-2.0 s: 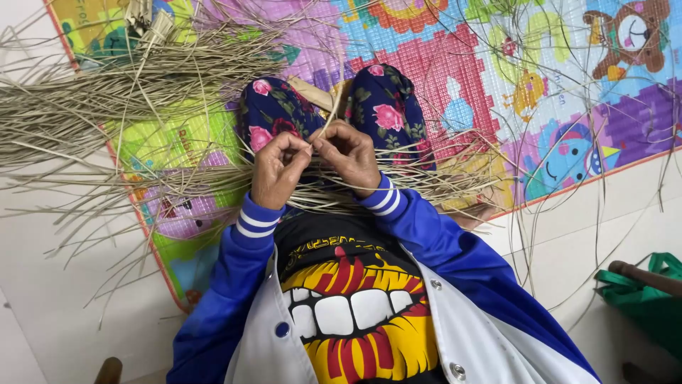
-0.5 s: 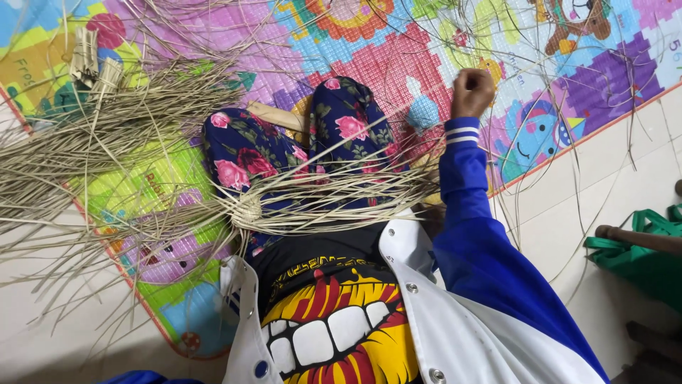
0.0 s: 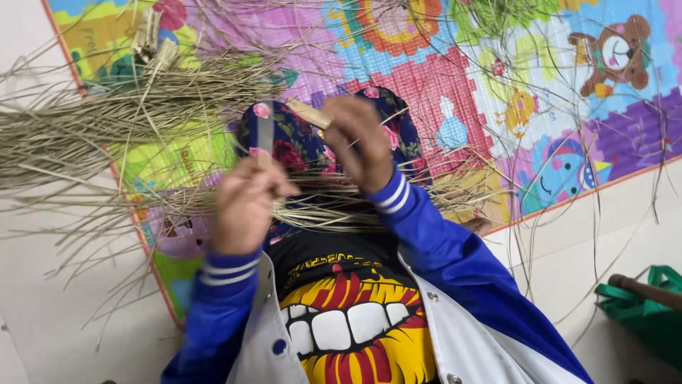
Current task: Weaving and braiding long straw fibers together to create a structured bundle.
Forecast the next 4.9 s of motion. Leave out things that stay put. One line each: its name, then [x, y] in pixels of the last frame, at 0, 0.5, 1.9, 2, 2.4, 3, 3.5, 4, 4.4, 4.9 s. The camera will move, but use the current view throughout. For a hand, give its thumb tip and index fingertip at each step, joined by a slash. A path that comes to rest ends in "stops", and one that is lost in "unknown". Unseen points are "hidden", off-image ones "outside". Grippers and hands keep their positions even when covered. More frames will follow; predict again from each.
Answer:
single straw strand: [266, 139] [295, 144] [273, 161] [272, 160] [244, 159] [268, 153] [254, 164] [256, 167] [246, 167] [268, 161]
left hand: [245, 179]/[258, 167] [198, 207]/[206, 206] [121, 175]/[145, 161] [80, 184]/[101, 163] [57, 192]/[68, 167] [280, 175]/[283, 166] [268, 187]/[272, 177] [129, 195]/[145, 179] [72, 208]/[90, 189] [82, 208]/[99, 190]
right hand: [334, 121]/[330, 106] [385, 94]/[374, 88] [412, 151]/[416, 168] [438, 138]/[443, 157] [460, 108]/[460, 118] [306, 176]/[312, 184] [272, 196]/[292, 210] [361, 139]/[368, 154] [412, 121]/[420, 140] [451, 119]/[444, 131]

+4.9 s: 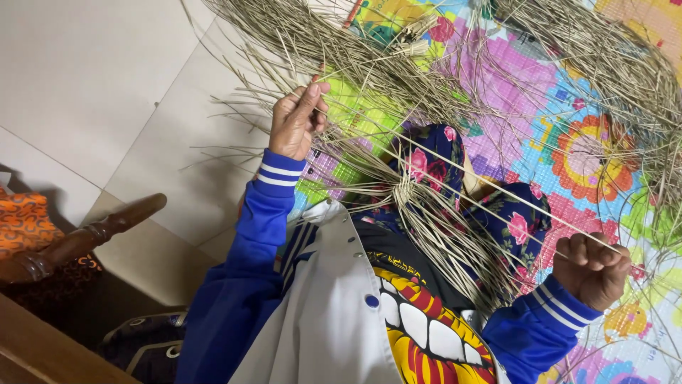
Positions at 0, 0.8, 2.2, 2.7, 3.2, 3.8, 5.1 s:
single straw strand: [458, 169] [428, 158] [444, 191] [357, 137] [397, 160] [454, 192] hidden
left hand: [313, 90]/[326, 89] [287, 83]/[300, 82] [422, 188]/[414, 190] unknown
right hand: [622, 261]/[608, 265] [564, 232]/[565, 229] [468, 192]/[464, 196] [559, 205]/[555, 208] [582, 208]/[579, 211] [436, 208]/[433, 204] [558, 218]/[554, 218]

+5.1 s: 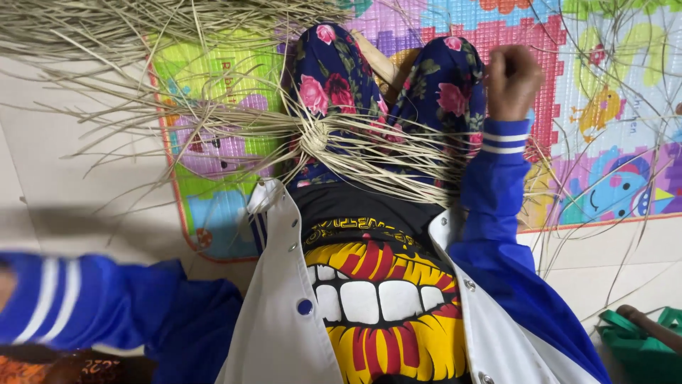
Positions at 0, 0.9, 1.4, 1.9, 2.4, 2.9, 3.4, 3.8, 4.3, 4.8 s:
single straw strand: hidden [320, 136] [347, 94] [338, 99] [338, 96] [342, 93] [342, 96] [346, 91] [313, 129] hidden
left hand: [49, 158]/[2, 141] [308, 137]/[304, 137] [102, 163]/[102, 167] [286, 142]/[286, 134] [290, 136]/[286, 134] [301, 137]/[297, 135] [296, 134]/[295, 133] [299, 139]/[298, 141] [296, 143]/[296, 145] [296, 145]/[298, 143]
right hand: [494, 57]/[489, 60] [328, 136]/[331, 131] [330, 120]/[334, 122] [322, 128]/[326, 129] [317, 129]/[320, 129] [317, 132]/[319, 130] [311, 134]/[315, 133] [313, 131]/[318, 130] [330, 120]/[332, 116] [307, 136]/[309, 133]

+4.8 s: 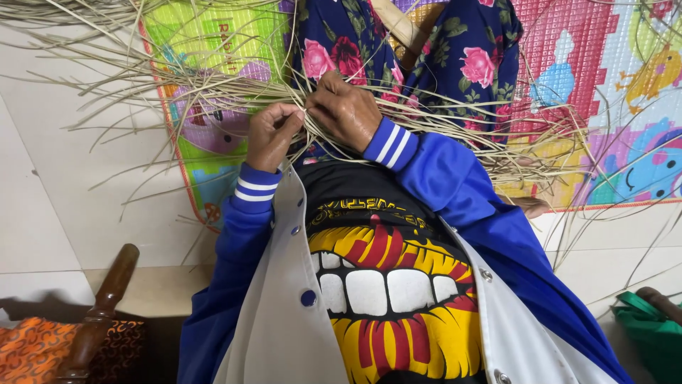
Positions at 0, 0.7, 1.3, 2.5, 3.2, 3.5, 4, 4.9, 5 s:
left hand: [301, 117]/[303, 114] [305, 122]/[299, 124] [301, 116]/[305, 114] [311, 126]/[309, 123] [311, 135]/[304, 137] [313, 125]/[307, 128] [316, 121]/[312, 123] [318, 132]/[314, 125] [317, 127]/[314, 131]
right hand: [313, 107]/[314, 104] [311, 112]/[307, 108] [311, 128]/[315, 127] [319, 132]/[327, 133] [312, 111]/[314, 112] [324, 136]/[324, 129] [328, 117]/[329, 115] [313, 127]/[322, 122] [318, 123]/[323, 107]

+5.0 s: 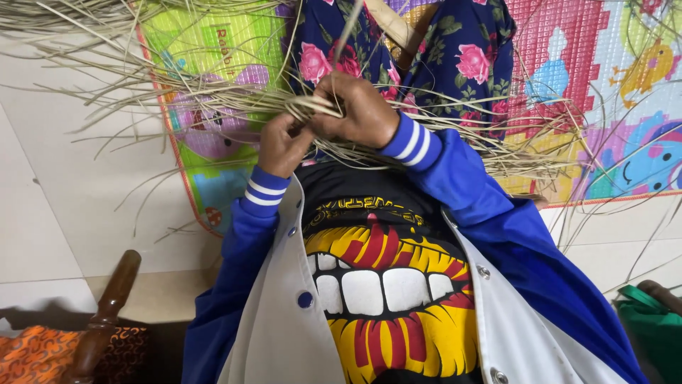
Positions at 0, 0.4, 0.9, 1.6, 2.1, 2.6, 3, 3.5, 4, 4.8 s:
left hand: [315, 125]/[312, 129] [312, 120]/[309, 126] [317, 114]/[313, 126] [318, 119]/[310, 121] [320, 119]/[317, 124] [325, 126]/[325, 116] [317, 127]/[319, 116] [320, 113]/[315, 128] [323, 113]/[317, 123] [320, 110]/[316, 118]
right hand: [316, 121]/[320, 105] [316, 119]/[315, 109] [320, 131]/[324, 125] [329, 133]/[339, 119] [329, 129]/[333, 117] [322, 102]/[329, 98] [309, 117]/[309, 113] [331, 137]/[337, 134] [334, 129]/[329, 115] [332, 128]/[337, 123]

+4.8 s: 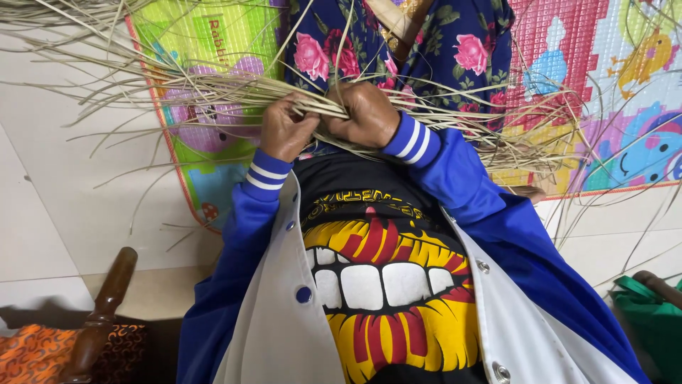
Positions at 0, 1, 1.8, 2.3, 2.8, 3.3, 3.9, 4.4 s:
woven straw bundle: [313, 108] [314, 112] [324, 101] [329, 104] [327, 107] [323, 110] [328, 112] [343, 116]
left hand: [315, 107]/[311, 115] [317, 115]/[316, 109] [313, 101]/[312, 100] [324, 98]/[318, 100] [317, 95]/[313, 94] [125, 88]/[135, 121] [262, 60]/[263, 59] [340, 65]/[336, 44]
right hand: [328, 125]/[333, 120] [326, 106]/[337, 103] [419, 93]/[418, 70] [447, 110]/[512, 35] [338, 133]/[351, 120] [348, 127]/[353, 123] [340, 150]/[356, 128] [402, 115]/[406, 108]

